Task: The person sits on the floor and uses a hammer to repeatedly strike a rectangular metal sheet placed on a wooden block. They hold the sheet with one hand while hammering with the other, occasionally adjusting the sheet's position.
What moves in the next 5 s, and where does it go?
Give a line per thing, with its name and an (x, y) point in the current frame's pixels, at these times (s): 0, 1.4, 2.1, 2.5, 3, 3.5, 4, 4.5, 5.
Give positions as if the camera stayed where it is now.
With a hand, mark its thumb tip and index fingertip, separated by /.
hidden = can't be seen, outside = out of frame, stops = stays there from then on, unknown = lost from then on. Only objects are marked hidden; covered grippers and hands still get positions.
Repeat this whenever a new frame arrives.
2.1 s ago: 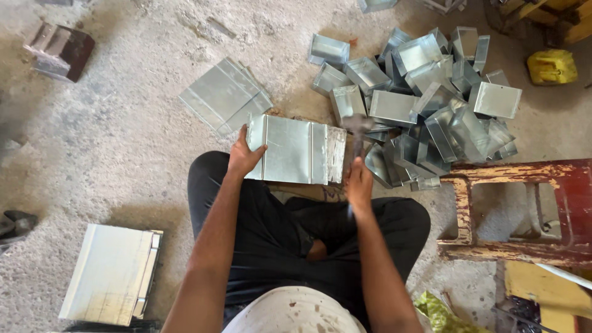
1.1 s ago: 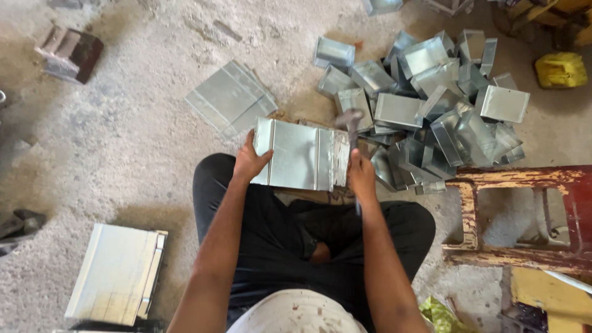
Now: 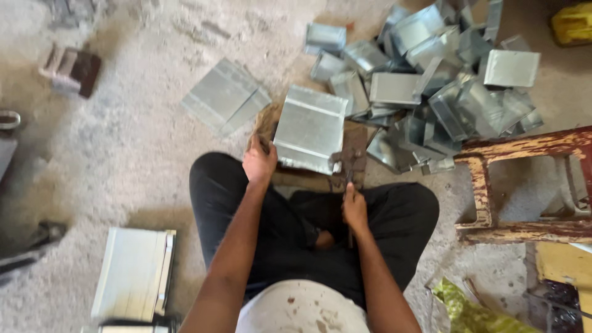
ball-peen hammer: (349, 180) (405, 180) (372, 166) (362, 146) (354, 143) (357, 149) (364, 153) (360, 157) (342, 152)
creased rectangular metal sheet: (310, 129) (301, 106) (301, 108) (303, 109) (304, 110) (305, 113) (303, 114) (302, 117) (292, 111)
left hand: (274, 144)/(262, 141) (286, 114)/(275, 114) (283, 116)/(275, 113) (283, 117)/(275, 115) (283, 117)/(276, 115) (283, 119)/(275, 116) (282, 120)/(276, 121) (282, 124)/(276, 123) (275, 122)/(270, 125)
right hand: (351, 185)/(344, 202) (374, 192)/(362, 184) (358, 184)/(347, 183) (357, 171)/(351, 180) (360, 165)/(354, 180) (360, 165)/(357, 180) (361, 169)/(358, 180) (359, 168)/(358, 175) (346, 171)/(343, 184)

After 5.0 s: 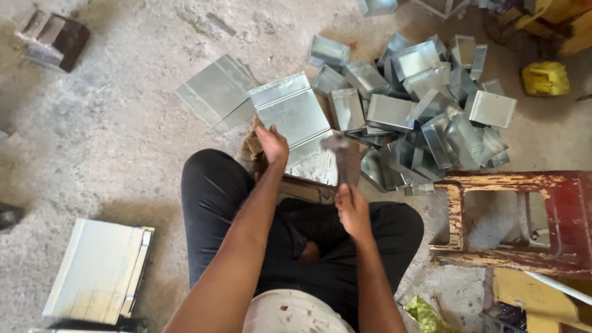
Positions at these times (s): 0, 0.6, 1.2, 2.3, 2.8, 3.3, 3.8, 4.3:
ball-peen hammer: (341, 168) (324, 181) (333, 205) (323, 201) (324, 206) (493, 317) (371, 194) (330, 204)
creased rectangular metal sheet: (291, 118) (295, 121) (289, 136) (286, 144) stops
left hand: (273, 127)/(267, 128) (274, 127)/(268, 125) (274, 147)/(259, 146) (266, 157)/(246, 137) stops
right hand: (344, 188)/(337, 200) (322, 198)/(319, 203) (335, 216)/(328, 227) (324, 219)/(326, 208) (326, 222)/(320, 232) (459, 308)/(427, 266) (371, 225)/(358, 232) (337, 223)/(334, 231)

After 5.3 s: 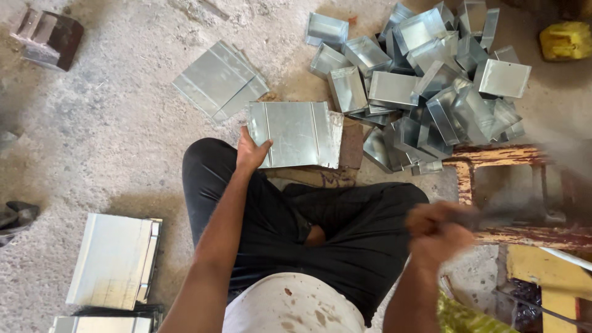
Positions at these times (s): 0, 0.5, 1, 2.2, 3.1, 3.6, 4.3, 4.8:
ball-peen hammer: (509, 217) (346, 170) (384, 194) (518, 267) (455, 256) (547, 278) (538, 258) (401, 137)
creased rectangular metal sheet: (290, 134) (291, 134) (290, 136) (286, 140) (290, 146) stops
right hand: (447, 222)/(432, 213) (349, 200)/(342, 209) (366, 211)/(359, 209) (470, 259)/(452, 226) (401, 233)/(392, 215) (508, 280)/(475, 236) (488, 251)/(456, 218) (394, 187)/(383, 193)

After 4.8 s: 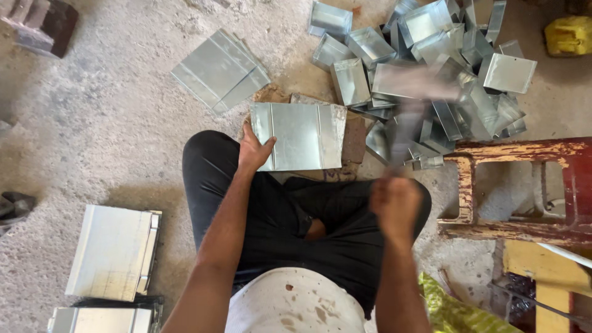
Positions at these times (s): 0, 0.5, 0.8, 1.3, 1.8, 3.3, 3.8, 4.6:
ball-peen hammer: (405, 130) (337, 155) (526, 203) (358, 140) (367, 160) (342, 145) (502, 229) (343, 147)
right hand: (396, 181)/(384, 186) (343, 178)/(343, 186) (476, 204)/(447, 192) (365, 173)/(353, 185) (361, 184)/(357, 180) (342, 169)/(343, 174) (419, 200)/(411, 183) (349, 169)/(346, 170)

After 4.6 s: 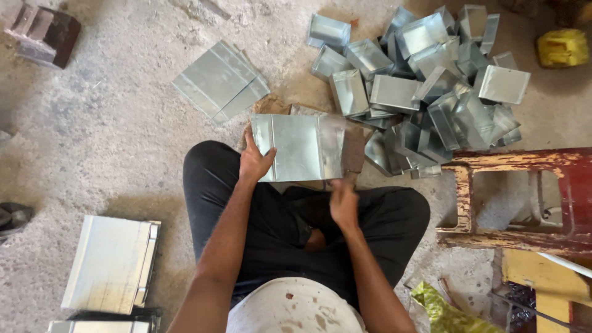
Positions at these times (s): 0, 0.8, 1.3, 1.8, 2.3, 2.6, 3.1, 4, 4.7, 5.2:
ball-peen hammer: (339, 157) (330, 156) (473, 218) (532, 184) (357, 126) (523, 227) (391, 127) (496, 180) (368, 144) (356, 166)
creased rectangular metal sheet: (295, 147) (293, 150) (295, 151) (296, 153) (294, 153) (295, 155) (293, 155) (292, 153) (280, 129) (303, 124)
left hand: (275, 151)/(245, 128) (273, 152)/(243, 129) (274, 154)/(244, 130) (275, 156)/(246, 134) (275, 156)/(244, 132) (274, 156)/(245, 132) (273, 157)/(244, 135) (272, 155)/(244, 132) (263, 149)/(238, 142) (269, 130)/(251, 120)
right hand: (344, 179)/(342, 180) (336, 177)/(336, 185) (406, 202)/(399, 190) (475, 197)/(457, 177) (363, 172)/(355, 182) (464, 219)/(453, 189) (390, 171)/(380, 181) (435, 192)/(417, 178) (367, 179)/(352, 188) (343, 187)/(341, 194)

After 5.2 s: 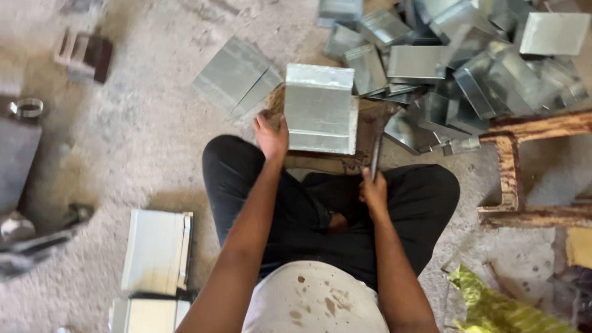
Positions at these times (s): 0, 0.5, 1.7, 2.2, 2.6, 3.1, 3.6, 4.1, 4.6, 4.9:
ball-peen hammer: (378, 146) (373, 144) (344, 166) (347, 154) (538, 300) (420, 160) (345, 167) (507, 277) (536, 202) (369, 162)
creased rectangular metal sheet: (317, 108) (301, 97) (302, 119) (300, 114) (298, 121) (301, 122) (302, 122) stops
left hand: (284, 119)/(265, 112) (292, 113)/(272, 117) (276, 124)/(260, 113) (274, 129)/(260, 116) (273, 132)/(261, 119) stops
right hand: (366, 169)/(365, 177) (359, 170)/(361, 173) (339, 188)/(339, 186) (336, 183)/(344, 189) (499, 205)/(493, 205) (407, 195)/(392, 197) (355, 190)/(349, 202) (443, 237)/(426, 209) (491, 211)/(463, 195) (358, 189)/(359, 192)

